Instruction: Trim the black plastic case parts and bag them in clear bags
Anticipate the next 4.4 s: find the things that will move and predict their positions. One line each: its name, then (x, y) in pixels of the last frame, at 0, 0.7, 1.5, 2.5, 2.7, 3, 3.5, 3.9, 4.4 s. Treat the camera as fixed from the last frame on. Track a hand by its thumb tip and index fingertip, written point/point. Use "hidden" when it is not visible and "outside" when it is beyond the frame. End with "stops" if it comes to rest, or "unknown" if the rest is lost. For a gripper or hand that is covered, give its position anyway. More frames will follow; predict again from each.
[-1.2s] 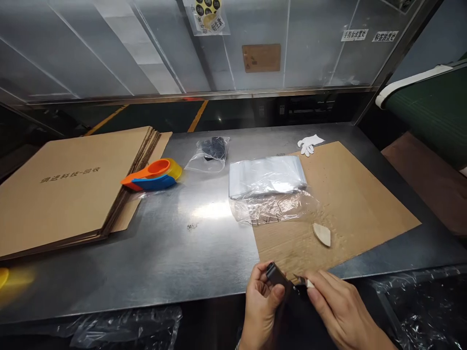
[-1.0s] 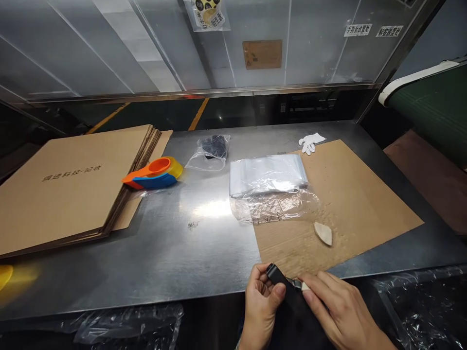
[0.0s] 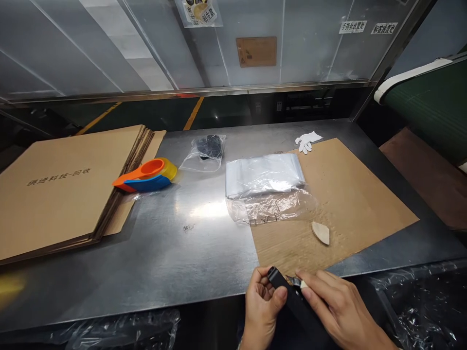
black plastic case: (290, 296) (288, 298) (290, 241) (324, 267) (324, 267) (324, 267) (324, 267) (307, 281) (306, 321)
cream utility knife: (308, 289) (309, 275) (356, 231) stops
clear plastic bag: (270, 206) (270, 206) (267, 208) (267, 198) (269, 206) (270, 210) (273, 214) (271, 217) (272, 220)
left hand: (284, 287)/(275, 274) (286, 288)/(278, 275) (315, 271)/(320, 260) unknown
right hand: (307, 289)/(294, 275) (306, 273)/(297, 264) (295, 211)/(290, 215) (280, 205)/(284, 208) (305, 199)/(305, 206) (307, 219)/(310, 223) (297, 229)/(303, 235) (294, 244)/(293, 239) (314, 284)/(313, 294)

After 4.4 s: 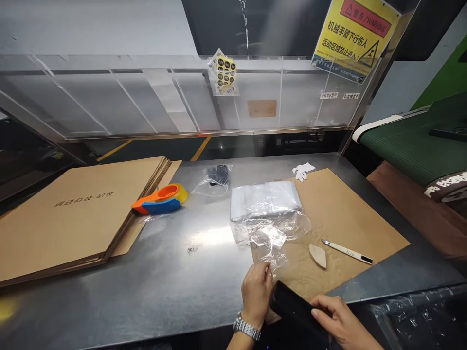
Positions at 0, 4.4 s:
left hand: (268, 269)/(272, 268) (304, 255)/(298, 240)
right hand: (312, 307)/(312, 320) (320, 273)/(320, 251)

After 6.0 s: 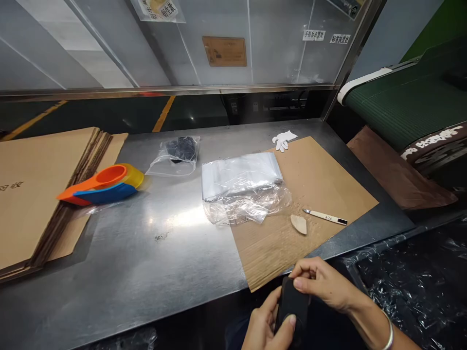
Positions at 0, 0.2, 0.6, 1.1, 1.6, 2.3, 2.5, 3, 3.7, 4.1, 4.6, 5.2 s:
black plastic case: (293, 309) (294, 309) (293, 306) (294, 310) (292, 308) (292, 303) (293, 299) (286, 283) (285, 281) (284, 279) (285, 283) (287, 284)
left hand: (295, 318)/(294, 286) (296, 316)/(294, 284) (296, 312)/(295, 283) (302, 335)/(295, 287) (304, 327)/(297, 288) (299, 321)/(291, 282) (300, 312)/(298, 286) (277, 278)/(280, 258) (275, 273)/(279, 253) (288, 288)/(278, 261) (291, 288)/(284, 266) (291, 287)/(287, 267)
right hand: (291, 287)/(292, 288) (291, 291)/(292, 287) (288, 297)/(290, 288) (287, 310)/(291, 294) (285, 300)/(290, 290) (285, 278)/(288, 283) (287, 253)/(292, 279) (290, 248)/(278, 251) (289, 253)/(279, 245) (279, 256)/(278, 258) (281, 258)/(279, 262) (290, 246)/(280, 256)

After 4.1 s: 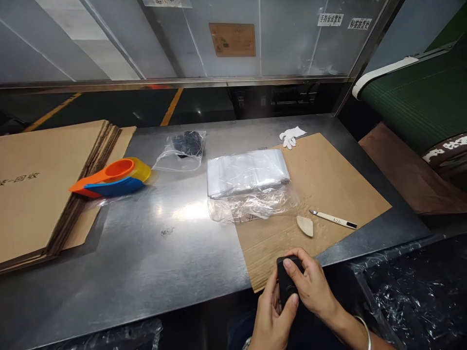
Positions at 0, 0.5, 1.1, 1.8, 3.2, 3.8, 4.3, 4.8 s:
black plastic case: (289, 285) (291, 290) (292, 291) (283, 290) (283, 287) (292, 311) (296, 314) (295, 317)
left hand: (293, 295)/(283, 265) (297, 296)/(289, 270) (297, 296)/(292, 271) (284, 282)/(276, 260) (287, 292)/(278, 262) (303, 330)/(298, 317) (306, 332)/(301, 318) (305, 332)/(303, 316)
right hand: (284, 261)/(283, 262) (286, 263)/(284, 267) (296, 251)/(286, 260) (321, 232)/(318, 220) (292, 260)/(285, 241) (286, 307)/(291, 294) (292, 311)/(290, 300) (297, 302)/(284, 288)

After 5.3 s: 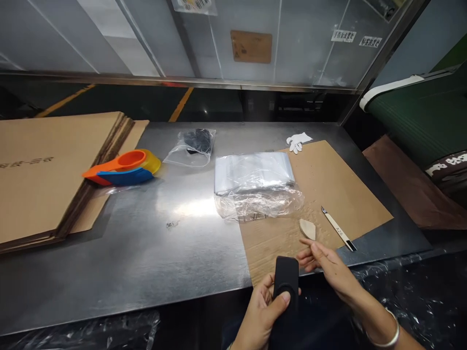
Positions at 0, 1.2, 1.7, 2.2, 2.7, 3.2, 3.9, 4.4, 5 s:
black plastic case: (285, 292) (276, 270) (275, 275) (272, 276) (270, 271) (274, 272) (270, 274) (263, 282) (251, 266)
cream utility knife: (339, 229) (342, 231) (325, 256) (306, 262) (297, 274) (299, 278) (294, 293) (304, 277) (283, 299)
left hand: (291, 292)/(291, 278) (280, 280)/(278, 262) (282, 284)/(279, 270) (265, 266)/(273, 262) (262, 261)/(268, 253) (262, 263)/(268, 253) (276, 278)/(265, 253) (253, 259)/(274, 261) (234, 248)/(261, 250)
right hand: (312, 242)/(300, 241) (342, 229)/(337, 227) (324, 252)/(315, 252) (303, 254)/(296, 255) (292, 268)/(288, 270) (288, 281)/(284, 269) (285, 302)/(278, 288) (306, 274)/(293, 271) (288, 303)/(294, 328)

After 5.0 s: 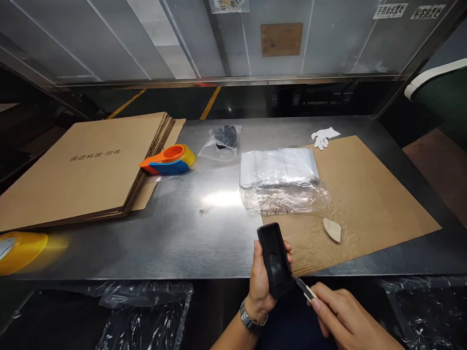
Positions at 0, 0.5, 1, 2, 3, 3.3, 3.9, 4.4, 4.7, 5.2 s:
black plastic case: (275, 259) (267, 258) (265, 260) (271, 261) (265, 259) (263, 260) (265, 254) (295, 266) (299, 270) (302, 277)
cream utility knife: (310, 296) (308, 295) (308, 300) (316, 288) (300, 309) (301, 308) (309, 307) (305, 301) (305, 304) (305, 297)
left hand: (259, 239)/(286, 245) (252, 241)/(276, 243) (248, 246)/(276, 247) (258, 240)/(281, 248) (244, 251)/(266, 237) (243, 258)/(253, 233) (246, 245)/(270, 240) (284, 245)/(303, 263) (288, 248)/(306, 266) (291, 255)/(305, 269)
right hand: (313, 301)/(318, 327) (313, 300)/(301, 280) (313, 306)/(302, 287) (319, 294)/(308, 271) (299, 301)/(309, 332) (301, 301)/(304, 329) (304, 290)/(300, 313) (298, 305)/(303, 314) (298, 305)/(303, 320) (305, 288)/(304, 302)

